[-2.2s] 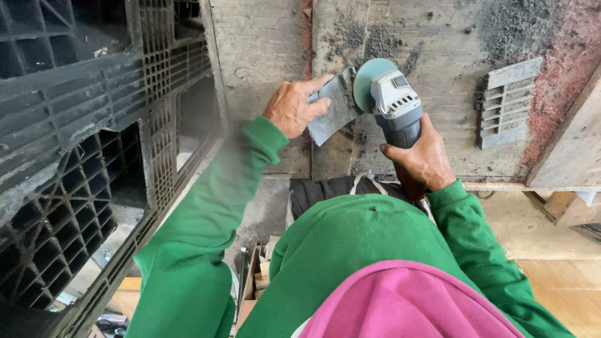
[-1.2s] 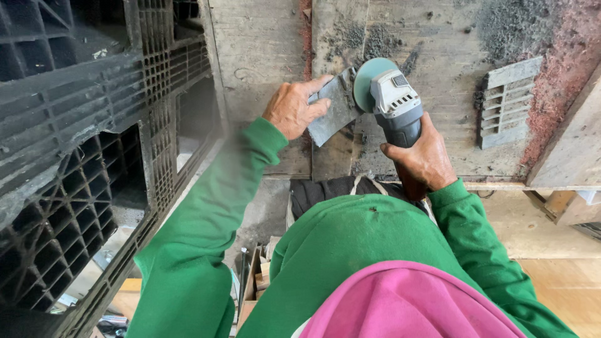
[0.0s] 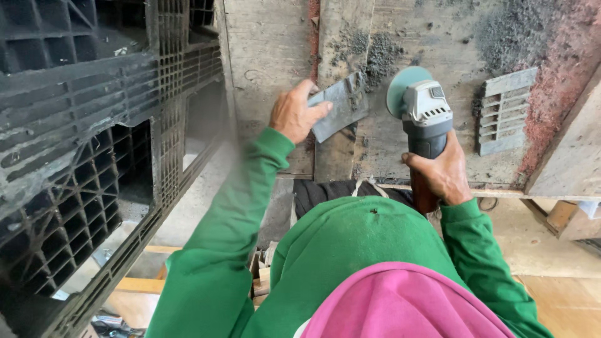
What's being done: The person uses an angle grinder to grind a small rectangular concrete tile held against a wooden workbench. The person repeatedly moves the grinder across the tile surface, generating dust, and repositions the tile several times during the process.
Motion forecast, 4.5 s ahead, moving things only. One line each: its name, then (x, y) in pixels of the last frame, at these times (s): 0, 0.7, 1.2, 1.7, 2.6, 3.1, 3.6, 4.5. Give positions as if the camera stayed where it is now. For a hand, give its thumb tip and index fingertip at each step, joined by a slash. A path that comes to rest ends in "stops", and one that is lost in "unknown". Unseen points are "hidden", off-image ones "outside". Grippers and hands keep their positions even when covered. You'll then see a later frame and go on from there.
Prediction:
angle grinder with teal disc: (425, 127) (418, 130) (410, 136) (404, 133) (404, 132) (415, 127) (405, 130) (408, 128)
small grey rectangular tile: (338, 106) (335, 109) (338, 103) (334, 99) (333, 99) (336, 119) stops
right hand: (408, 157)/(433, 131) (410, 163)/(427, 128) (401, 165)/(418, 131) (397, 164)/(417, 134) (398, 166)/(418, 138) (409, 159)/(427, 128) (401, 161)/(416, 127) (402, 160)/(418, 125)

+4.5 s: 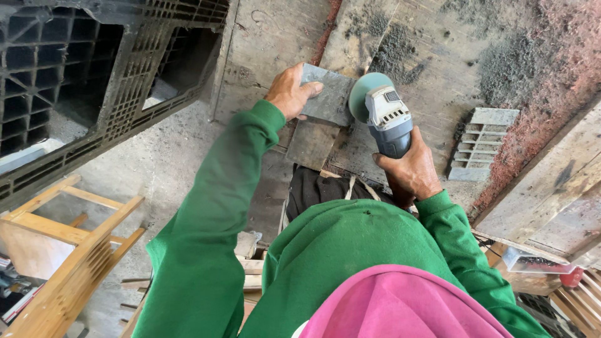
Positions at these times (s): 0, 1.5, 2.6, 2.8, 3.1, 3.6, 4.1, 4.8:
angle grinder with teal disc: (391, 128) (391, 127) (392, 134) (403, 133) (392, 131) (388, 134) (387, 138) (393, 132)
left hand: (319, 85)/(312, 77) (319, 86)/(312, 74) (321, 83)/(311, 74) (321, 85)/(309, 72) (322, 88)/(315, 81) (321, 87)/(318, 78) (321, 86)/(315, 79) (322, 96)/(314, 89)
right hand: (377, 157)/(400, 129) (377, 156)/(401, 131) (379, 162)/(403, 138) (388, 161)/(412, 139) (379, 160)/(403, 139) (377, 164)/(401, 142) (377, 168)/(399, 145) (382, 161)/(408, 143)

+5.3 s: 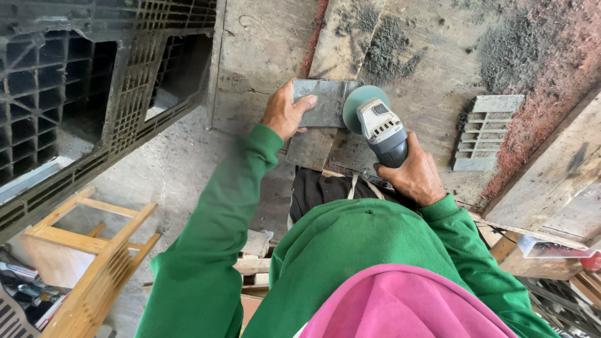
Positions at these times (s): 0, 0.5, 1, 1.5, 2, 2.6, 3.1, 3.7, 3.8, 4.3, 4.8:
angle grinder with teal disc: (386, 136) (386, 137) (394, 133) (396, 127) (392, 122) (388, 124) (392, 123) (387, 128) (392, 126) (388, 126) (382, 134)
small grey rectangular tile: (322, 103) (323, 104) (321, 100) (323, 98) (324, 89) (322, 94) stops
left hand: (313, 97)/(299, 79) (313, 99)/(302, 83) (311, 94)/(304, 86) (311, 76)/(303, 64) (320, 68)/(315, 59) (318, 66)/(310, 59) (331, 65)/(325, 60) (333, 63)/(325, 57) (332, 65)/(321, 59) (334, 61)/(325, 57) (336, 63)/(330, 53)
right hand: (378, 167)/(399, 144) (379, 164)/(401, 143) (385, 165)/(407, 142) (384, 157)/(410, 135) (382, 159)/(403, 133) (380, 155)/(404, 132) (381, 157)/(404, 130) (378, 160)/(400, 134) (379, 157)/(401, 131) (377, 159)/(396, 124) (375, 161)/(395, 125)

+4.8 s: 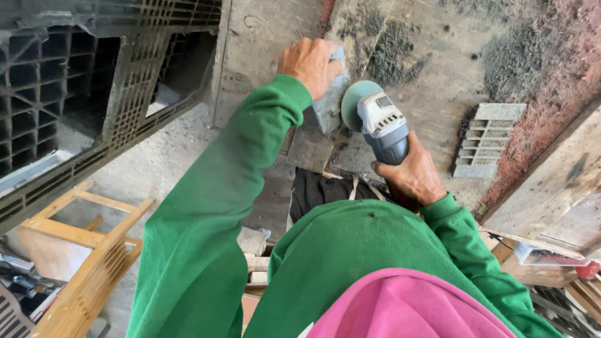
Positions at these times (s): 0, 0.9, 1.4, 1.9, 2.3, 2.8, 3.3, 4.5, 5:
left hand: (341, 60)/(335, 50) (341, 61)/(336, 49) (338, 63)/(332, 44) (338, 64)/(332, 45) (337, 65)/(331, 45) (336, 65)/(331, 47) (334, 64)/(325, 55) stops
right hand: (377, 161)/(399, 125) (374, 163)/(395, 132) (372, 165)/(394, 132) (374, 164)/(396, 131) (375, 165)/(398, 130) (376, 163)/(397, 131) (377, 164)/(397, 132) (378, 162)/(400, 139) (378, 162)/(401, 138)

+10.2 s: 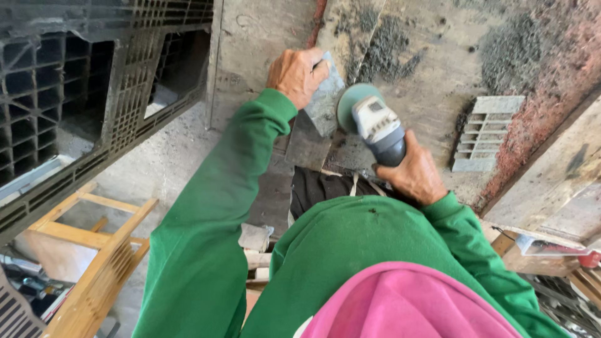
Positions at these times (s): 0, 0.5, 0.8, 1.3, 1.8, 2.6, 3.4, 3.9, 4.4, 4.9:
angle grinder with teal disc: (383, 136) (390, 139) (393, 139) (445, 154) (416, 179) (363, 154) (357, 144) stops
small grey rectangular tile: (324, 96) (326, 98) (325, 98) (300, 111) (303, 130) (317, 113) stops
left hand: (330, 67)/(318, 70) (332, 68)/(320, 68) (325, 68)/(316, 70) (284, 114)/(278, 101) (292, 131)/(289, 133) (307, 124)/(297, 120) (300, 124)/(292, 119) stops
right hand: (378, 169)/(397, 146) (380, 170)/(398, 145) (385, 170)/(408, 147) (421, 175)/(437, 154) (393, 199)/(416, 177) (344, 180)/(372, 161) (341, 172)/(366, 150) stops

